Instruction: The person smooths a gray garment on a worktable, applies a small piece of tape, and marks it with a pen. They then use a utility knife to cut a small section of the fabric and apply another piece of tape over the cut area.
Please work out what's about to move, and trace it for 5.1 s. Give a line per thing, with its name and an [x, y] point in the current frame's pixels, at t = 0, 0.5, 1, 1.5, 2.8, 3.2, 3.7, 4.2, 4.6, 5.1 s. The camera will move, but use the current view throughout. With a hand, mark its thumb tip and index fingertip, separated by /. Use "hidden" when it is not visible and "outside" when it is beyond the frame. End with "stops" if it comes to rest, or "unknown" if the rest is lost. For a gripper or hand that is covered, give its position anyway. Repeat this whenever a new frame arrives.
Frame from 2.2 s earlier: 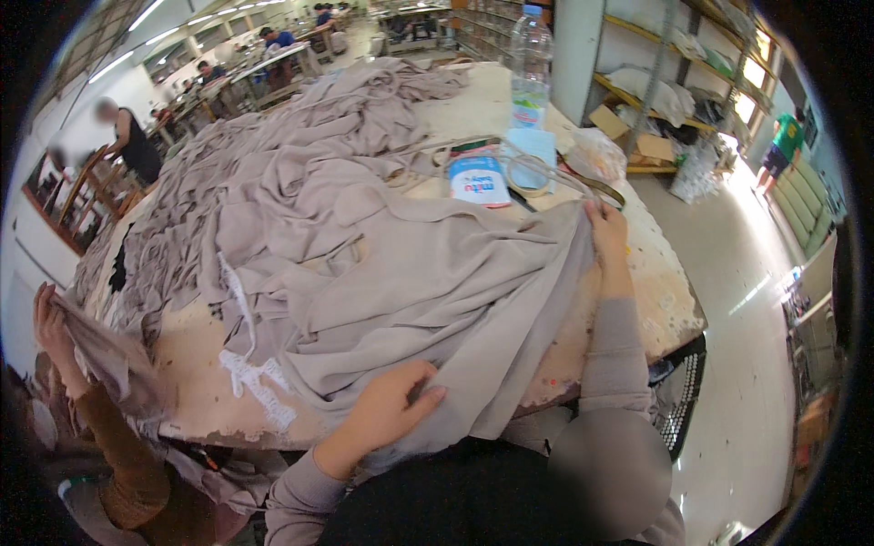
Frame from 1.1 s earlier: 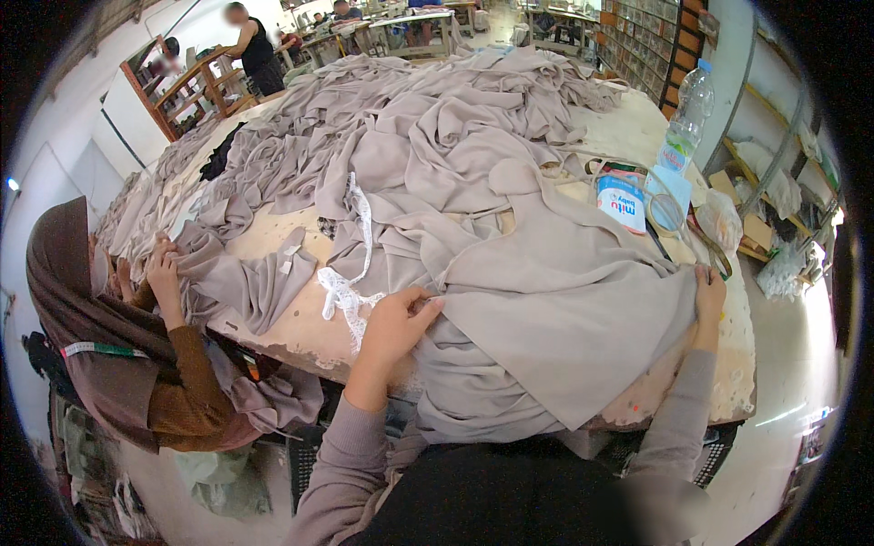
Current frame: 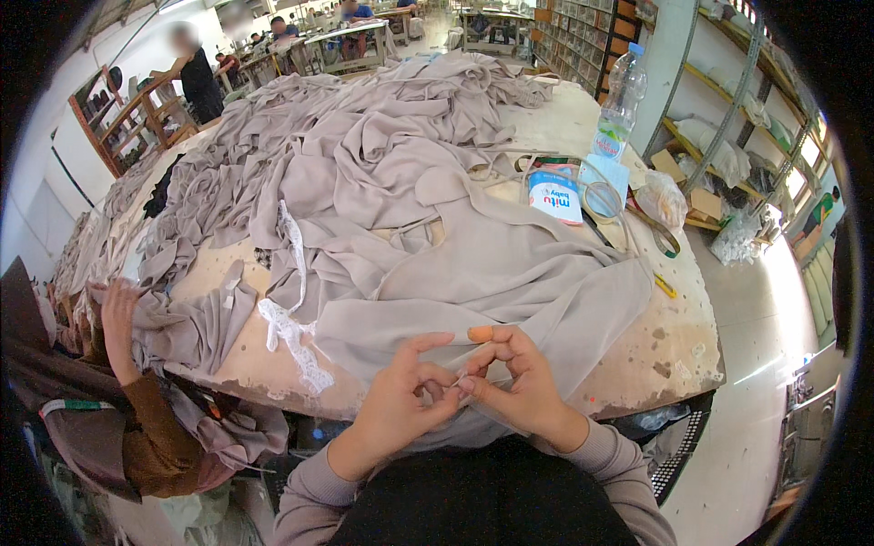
gray garment: [485, 311] [500, 315] [502, 318] [495, 296] [478, 324] [482, 330] [485, 307] [496, 296] [490, 308] [518, 306]
left hand: [456, 394]/[441, 343] [457, 401]/[452, 370] [418, 384]/[423, 371] [403, 386]/[383, 357] [284, 311]/[291, 314] [428, 373]/[440, 374] [462, 368]/[457, 382] [478, 374]/[478, 351] [489, 379]/[480, 361] [416, 316]/[399, 276]
right hand: [462, 385]/[470, 335] [664, 280]/[676, 268] [587, 371]/[583, 357] [591, 341]/[593, 322] [624, 270]/[622, 245] [583, 328]/[576, 330] [491, 376]/[487, 349] [494, 343]/[492, 319] [495, 363]/[490, 341] [720, 227]/[717, 226]

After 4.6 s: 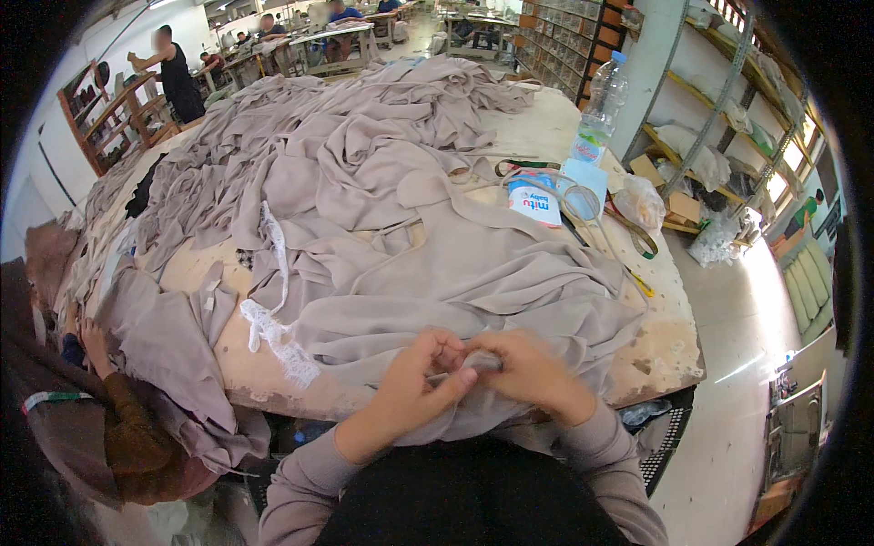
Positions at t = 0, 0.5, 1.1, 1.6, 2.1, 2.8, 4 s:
gray garment: [471, 307] [499, 305] [458, 302] [454, 316] [450, 314] [445, 312] [437, 305]
left hand: [472, 376]/[462, 359] [400, 314]/[383, 275] [371, 365]/[366, 337] [347, 345]/[342, 334] [379, 364]/[381, 354] [422, 371]/[412, 361] [437, 370]/[437, 343]
right hand: [477, 361]/[472, 340] [697, 228]/[694, 228] [564, 280]/[565, 258] [529, 322]/[523, 305] [510, 340]/[503, 313] [461, 359]/[464, 347] [497, 335]/[481, 314]

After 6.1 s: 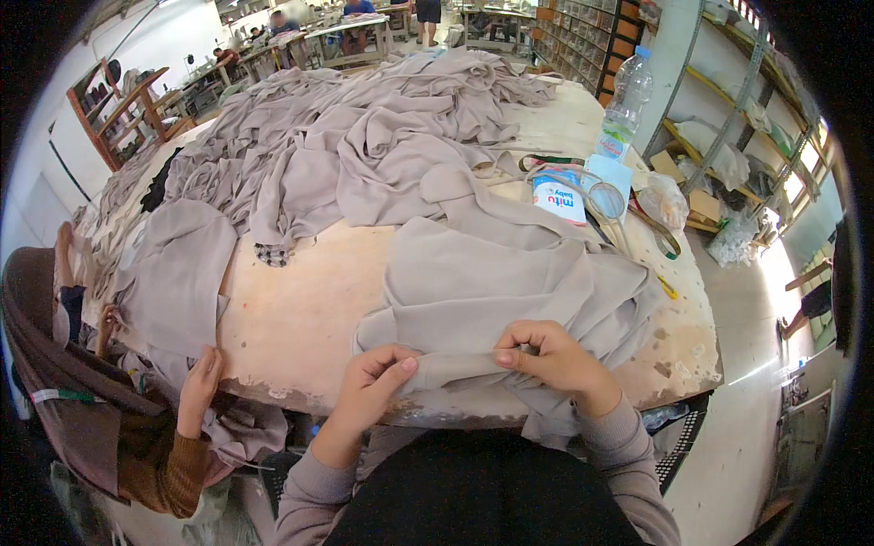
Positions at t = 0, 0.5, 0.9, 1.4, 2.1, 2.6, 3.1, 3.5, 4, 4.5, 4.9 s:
gray garment: [505, 300] [513, 298] [529, 289] [512, 301] [493, 296] [490, 268] [493, 265] [492, 270] stops
yellow-handled thread snips: [665, 285] [665, 285] [665, 285] [616, 282] [519, 276] [524, 302] [507, 299] [533, 308] [535, 290] [524, 319] [537, 301]
left hand: [411, 361]/[422, 366] [402, 354]/[408, 357] [440, 349]/[436, 344] [436, 277]/[439, 277] [430, 292]/[446, 287] [462, 318]/[468, 308] [460, 312]/[471, 314] [465, 319]/[472, 322] [471, 328]/[479, 334] [468, 325]/[474, 332] [461, 315]/[471, 323]
right hand: [496, 359]/[495, 361] [515, 348]/[511, 347] [508, 336]/[508, 335] [664, 293]/[665, 277] [498, 281]/[501, 268] [484, 313]/[481, 314] [470, 316]/[480, 300] [489, 324]/[502, 294] [501, 311]/[499, 290] [485, 330]/[487, 307] [507, 315]/[510, 280]

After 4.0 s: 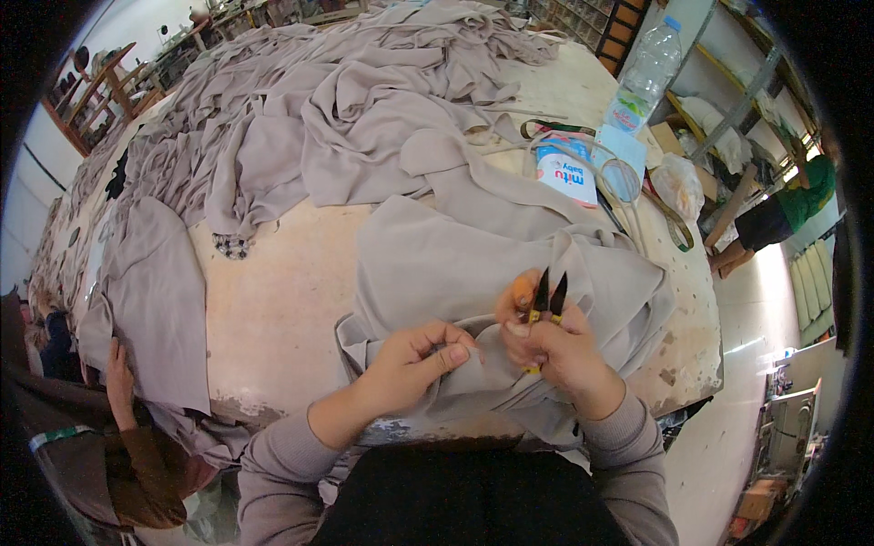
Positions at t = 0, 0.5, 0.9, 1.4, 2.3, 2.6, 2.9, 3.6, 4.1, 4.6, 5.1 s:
yellow-handled thread snips: [546, 308] [528, 342] [546, 324] [506, 345] [542, 313] [544, 310] [512, 316] [532, 339] [551, 335] [510, 349] [529, 341]
left hand: [465, 352]/[473, 355] [462, 348]/[468, 351] [453, 337]/[465, 344] [448, 336]/[457, 342] [452, 341]/[451, 323] [451, 345]/[457, 328] [451, 347]/[464, 330] [452, 341]/[462, 338] [457, 346]/[462, 347] stops
right hand: [504, 339]/[502, 311] [482, 358]/[486, 330] [512, 345]/[517, 299] [489, 359]/[511, 343] [496, 322]/[495, 325] [508, 313]/[500, 317] [478, 320]/[476, 323] [486, 346]/[499, 285] [491, 351]/[499, 268] [482, 359]/[478, 280] [482, 355]/[489, 282]

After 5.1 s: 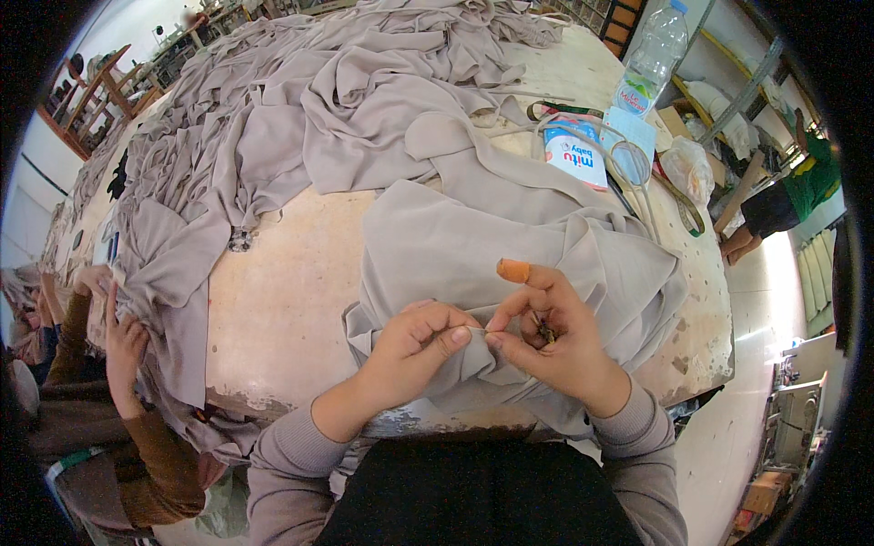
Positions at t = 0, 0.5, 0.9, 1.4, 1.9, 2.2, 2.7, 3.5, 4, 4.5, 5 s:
gray garment: [498, 273] [509, 272] [515, 277] [516, 278] [517, 278] [517, 278] [515, 278] [511, 276] [500, 273] [508, 268] [499, 275]
yellow-handled thread snips: [544, 329] [511, 314] [512, 334] [510, 334] [511, 335] [511, 334] [512, 335] [548, 336] [549, 332] [526, 341] [531, 301]
left hand: [466, 333]/[473, 338] [452, 319]/[467, 312] [454, 323]/[467, 314] [454, 322]/[466, 316] [453, 323]/[467, 317] [453, 325]/[465, 318] [454, 325]/[466, 318] [465, 337]/[475, 341] [473, 343]/[478, 347] [474, 338]/[480, 348] [451, 316]/[469, 325]
right hand: [494, 343]/[501, 267] [505, 338]/[496, 318] [486, 345]/[491, 327] [486, 346]/[489, 324] [485, 346]/[489, 327] [487, 346]/[492, 329] [485, 346]/[490, 330] [495, 344]/[505, 311] [504, 337]/[502, 288] [490, 347]/[492, 293] [519, 320]/[519, 297]

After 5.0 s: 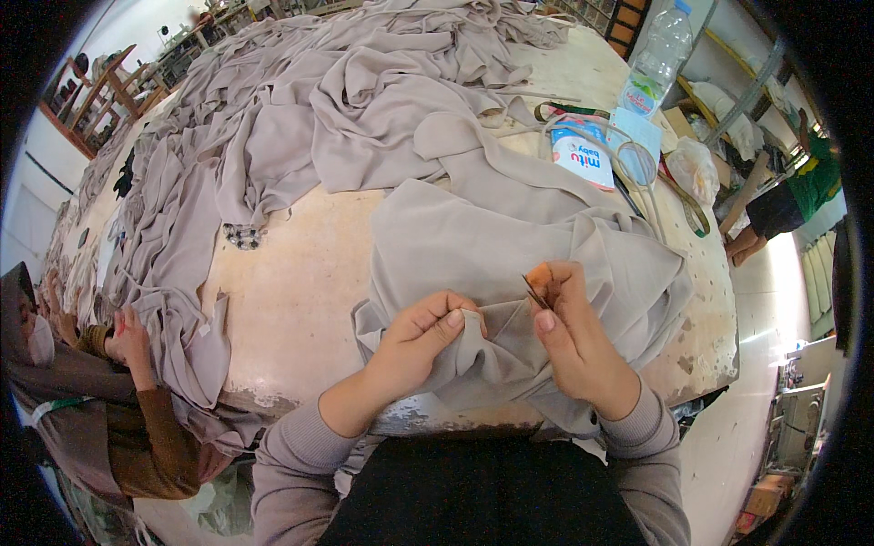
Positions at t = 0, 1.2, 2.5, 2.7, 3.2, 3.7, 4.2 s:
yellow-handled thread snips: [539, 299] [522, 320] [537, 316] [525, 327] [526, 324] [533, 321] [541, 314]
left hand: [460, 313]/[478, 323] [459, 317]/[477, 324] [467, 343]/[472, 340] [467, 348]/[468, 345] [471, 339]/[467, 348] [478, 351]/[469, 350] [471, 343]/[472, 339]
right hand: [528, 318]/[527, 295] [503, 339]/[524, 321] [494, 330]/[496, 330] [488, 337]/[491, 336] [487, 338]/[491, 340] [491, 331]/[495, 336] [495, 324]/[500, 323]

